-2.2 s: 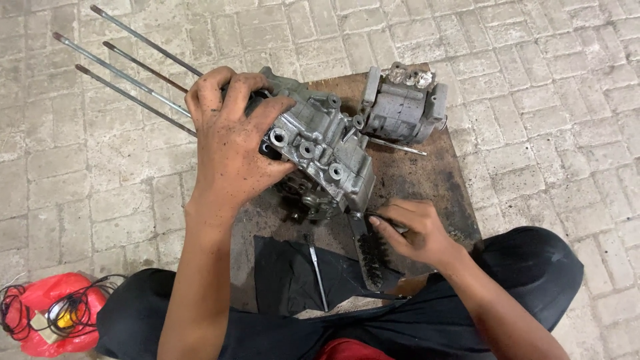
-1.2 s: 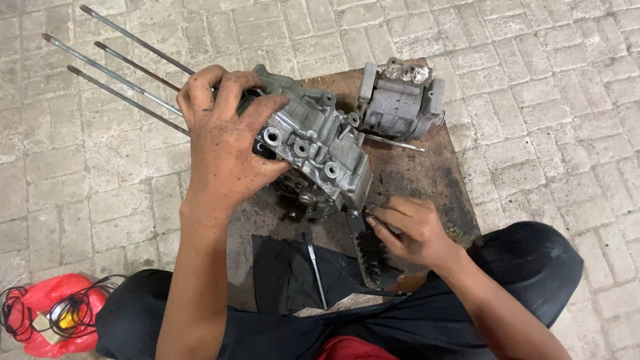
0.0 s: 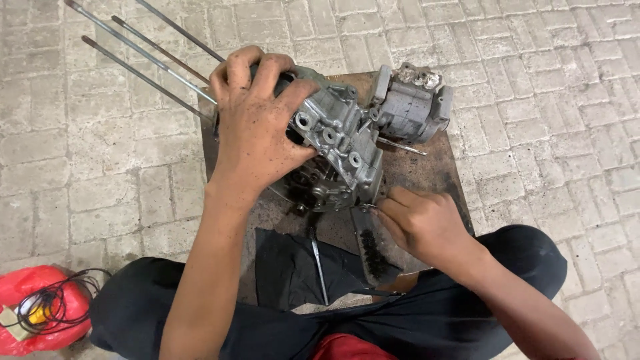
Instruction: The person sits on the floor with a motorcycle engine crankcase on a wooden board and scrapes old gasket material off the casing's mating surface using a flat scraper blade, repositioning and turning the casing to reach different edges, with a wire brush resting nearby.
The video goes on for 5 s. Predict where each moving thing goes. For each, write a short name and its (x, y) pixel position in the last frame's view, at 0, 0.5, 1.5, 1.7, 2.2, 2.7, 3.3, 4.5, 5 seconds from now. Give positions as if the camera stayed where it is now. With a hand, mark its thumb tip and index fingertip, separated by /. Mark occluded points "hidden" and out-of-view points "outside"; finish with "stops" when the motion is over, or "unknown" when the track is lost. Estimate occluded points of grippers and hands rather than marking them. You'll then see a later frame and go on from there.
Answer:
flat metal scraper blade: (371, 207) (371, 208) (378, 210) (378, 211) (379, 213) (383, 215) (379, 214) (376, 208) (379, 205)
right hand: (382, 211)/(383, 205) (382, 214)/(385, 211) (391, 212)/(393, 208) (395, 219)/(389, 210) (394, 221)/(386, 214) (397, 221)/(388, 209) (396, 226)/(384, 215) (393, 214)/(389, 206) (401, 204)/(398, 211)

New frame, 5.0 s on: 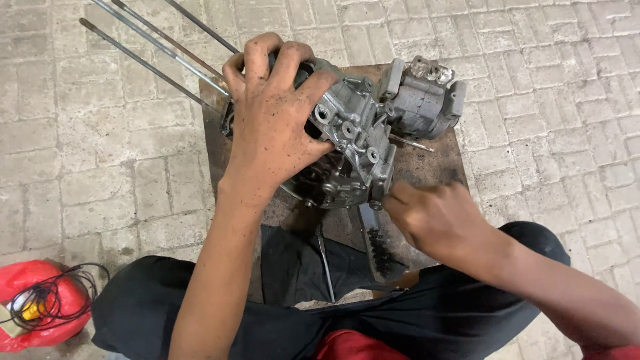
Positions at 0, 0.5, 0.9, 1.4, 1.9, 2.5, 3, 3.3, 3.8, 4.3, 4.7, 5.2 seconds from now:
engine crankcase with long studs: (321, 133) (319, 133) (322, 124) (319, 121) (320, 121) (323, 120) (323, 120) (323, 121) (322, 122) (318, 120) stops
flat metal scraper blade: (385, 201) (415, 179) (400, 196) (405, 192) (400, 189) (408, 186) (407, 187) (403, 192) (399, 195) stops
left hand: (324, 124)/(331, 81) (337, 131)/(336, 72) (339, 113)/(339, 64) (338, 104)/(340, 53) (338, 104)/(341, 48) (335, 108)/(341, 48) (335, 107)/(342, 49) (335, 107)/(342, 49) (334, 109)/(342, 49) (343, 108)/(344, 49) stops
right hand: (406, 200)/(404, 207) (420, 190)/(418, 187) (417, 204)/(407, 193) (414, 196)/(405, 189) (416, 193)/(406, 185) (420, 193)/(413, 185) (413, 188)/(408, 185) (418, 193)/(411, 188) (412, 198)/(402, 197) (416, 199)/(398, 192) (408, 197)/(407, 201) (407, 200)/(407, 204)

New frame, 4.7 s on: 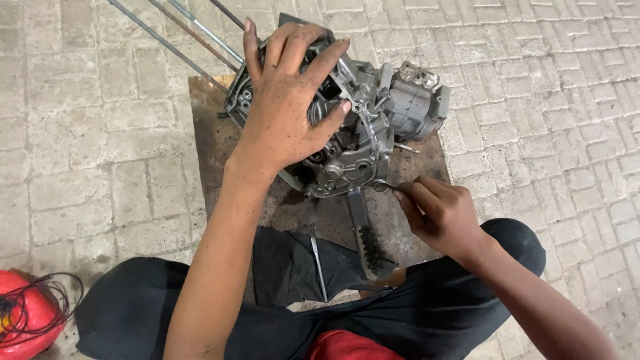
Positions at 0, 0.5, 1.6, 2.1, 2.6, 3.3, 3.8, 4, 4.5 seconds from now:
flat metal scraper blade: (391, 186) (390, 188) (395, 197) (397, 195) (387, 185) (389, 176) (388, 180) (388, 184) (386, 206)
right hand: (402, 191)/(401, 194) (401, 194)/(401, 197) (404, 201)/(402, 201) (408, 202)/(406, 203) (397, 186)/(398, 192) (400, 177)/(396, 180) (395, 176)/(399, 184) (401, 190)/(395, 187) (387, 217)/(384, 210)

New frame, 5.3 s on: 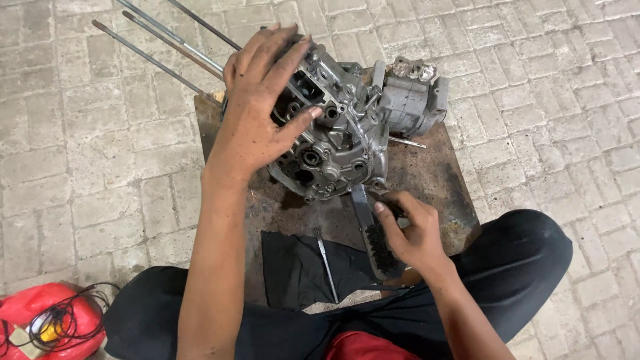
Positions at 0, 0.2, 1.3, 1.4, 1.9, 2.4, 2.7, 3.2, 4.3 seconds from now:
engine crankcase with long studs: (312, 119) (312, 119) (313, 138) (314, 141) (311, 156) (305, 165) (301, 166) (295, 158) (296, 159)
flat metal scraper blade: (384, 201) (406, 201) (400, 177) (403, 170) (433, 151) (345, 178) (343, 180) (351, 165) (347, 168)
left hand: (319, 113)/(311, 44) (325, 115)/(302, 42) (295, 167)/(266, 86) (300, 169)/(267, 96) (327, 200)/(299, 121) (330, 203)/(300, 140) (329, 204)/(299, 139) (317, 201)/(291, 134) (316, 208)/(293, 137)
right hand: (378, 206)/(380, 205) (393, 197)/(396, 197) (369, 182)/(387, 137) (374, 180)/(391, 135) (436, 163)/(429, 155) (360, 186)/(352, 178) (366, 187)/(360, 183) (362, 154)/(357, 156) (356, 161)/(358, 161)

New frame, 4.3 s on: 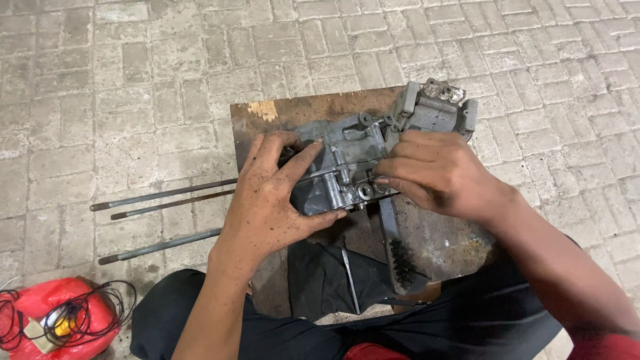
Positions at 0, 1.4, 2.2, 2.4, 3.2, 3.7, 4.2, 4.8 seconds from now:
right hand: (381, 173)/(383, 173) (383, 172)/(379, 175) (383, 178)/(379, 179) (381, 174)/(381, 180) (384, 178)/(381, 179) (387, 182)/(382, 184) (386, 188)/(381, 186) (387, 175)/(386, 179)

